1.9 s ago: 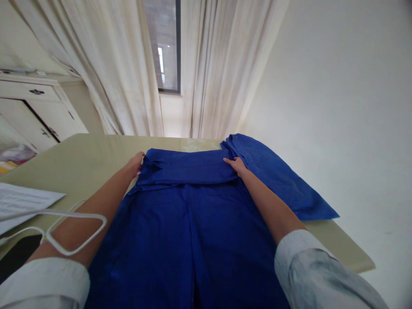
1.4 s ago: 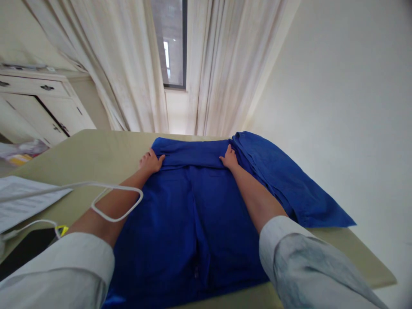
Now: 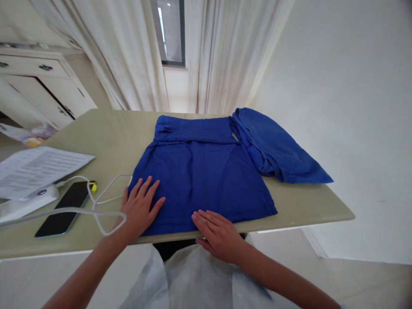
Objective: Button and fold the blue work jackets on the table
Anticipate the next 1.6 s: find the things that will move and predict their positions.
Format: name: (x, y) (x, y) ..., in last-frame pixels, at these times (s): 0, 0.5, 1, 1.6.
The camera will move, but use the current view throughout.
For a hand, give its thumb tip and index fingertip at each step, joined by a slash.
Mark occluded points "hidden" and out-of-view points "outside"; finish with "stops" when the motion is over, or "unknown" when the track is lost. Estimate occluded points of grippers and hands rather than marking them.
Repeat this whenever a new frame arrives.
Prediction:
dark blue work jacket with reflective stripes: (198, 176) (199, 182) (200, 180) (197, 145)
left hand: (161, 202)/(160, 187) (132, 246)/(147, 213) (136, 213)/(143, 198) (134, 116)/(134, 121)
right hand: (198, 245)/(191, 220) (249, 227)/(245, 203) (287, 216)/(257, 203) (264, 124)/(260, 103)

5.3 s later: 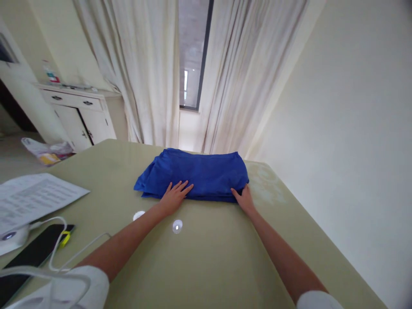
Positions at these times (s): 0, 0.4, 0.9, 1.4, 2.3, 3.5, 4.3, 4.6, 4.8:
dark blue work jacket with reflective stripes: (198, 172) (161, 155) (156, 156) (205, 223) (211, 306) (204, 263) (212, 251) (205, 254) (204, 250)
stack of folded blue work clothes: (193, 196) (158, 173) (153, 173) (148, 158) stops
left hand: (182, 196)/(193, 185) (136, 177)/(141, 166) (132, 174)/(131, 169) (126, 165)/(129, 168) unknown

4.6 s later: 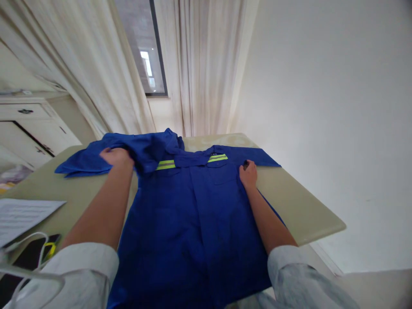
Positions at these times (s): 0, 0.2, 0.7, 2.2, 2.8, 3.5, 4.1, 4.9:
dark blue work jacket with reflective stripes: (196, 219) (195, 216) (205, 213) (200, 213) (196, 206) (195, 214) (195, 203) (195, 199)
left hand: (125, 148)/(120, 141) (112, 157)/(99, 148) (184, 153)/(181, 156) (196, 184)/(200, 176) (206, 190)/(205, 178) (188, 186)/(186, 176) (189, 202)/(191, 202) (207, 270)/(206, 234)
right hand: (242, 166)/(246, 161) (241, 166)/(245, 160) (239, 167)/(239, 163) (233, 164)/(233, 161) (227, 227)/(221, 218) (189, 166)/(191, 165) (214, 224)/(208, 222) (226, 290)/(231, 286)

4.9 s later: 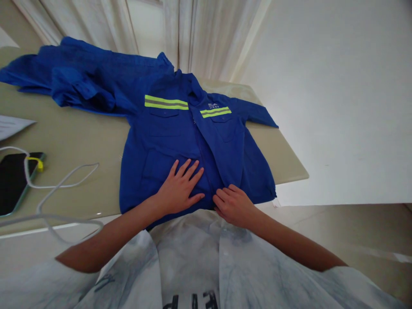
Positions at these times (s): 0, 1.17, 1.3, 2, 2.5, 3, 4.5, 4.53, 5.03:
dark blue work jacket with reflective stripes: (193, 144) (199, 149) (198, 149) (193, 160) (190, 157) (194, 156) (193, 148) stops
left hand: (203, 194)/(204, 170) (204, 211)/(200, 213) (205, 209)/(204, 209) (206, 216)/(200, 219) (122, 105)/(114, 100) (82, 85)/(72, 79) (176, 84)/(177, 86) (175, 84)/(176, 85) (171, 82)/(174, 80)
right hand: (216, 205)/(219, 204) (214, 206)/(217, 207) (215, 202)/(217, 201) (190, 119)/(191, 121) (233, 110)/(231, 110) (247, 115)/(250, 112) (210, 99)/(202, 85) (209, 96)/(201, 81) (206, 81)/(202, 82)

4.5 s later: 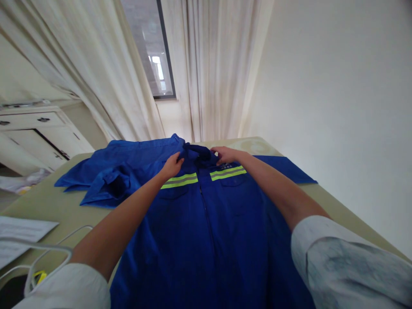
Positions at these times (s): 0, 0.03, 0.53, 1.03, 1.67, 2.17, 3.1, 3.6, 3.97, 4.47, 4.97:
dark blue work jacket with reflective stripes: (206, 227) (207, 228) (207, 227) (206, 227) (205, 246) (201, 252) (202, 248) (214, 247) (211, 255) (208, 258) (206, 249)
left hand: (183, 159)/(185, 159) (183, 159)/(184, 159) (179, 158)/(182, 155) (187, 165)/(187, 161) (134, 187)/(115, 173) unknown
right hand: (218, 164)/(209, 153) (216, 161)/(207, 150) (210, 151)/(208, 152) (213, 148)/(213, 149) (204, 186)/(207, 178) (164, 198)/(177, 170) (251, 169)/(258, 163) (284, 167)/(287, 171) (281, 160)/(283, 156) (227, 203)/(217, 190) (245, 175)/(250, 172)

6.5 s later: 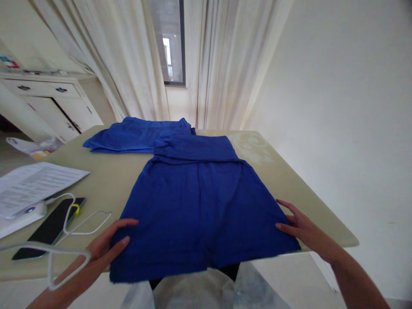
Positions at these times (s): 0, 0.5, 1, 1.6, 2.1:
dark blue work jacket with reflective stripes: (201, 202) (197, 170) (194, 169) (243, 198) (273, 194)
left hand: (130, 241)/(133, 223) (121, 148)/(132, 149) (154, 156)/(149, 159) (201, 205)/(200, 201) (192, 192)/(191, 190)
right hand: (276, 222)/(274, 199) (258, 135)/(259, 133) (234, 156)/(242, 150) (268, 146)/(272, 131) (239, 198)/(250, 181)

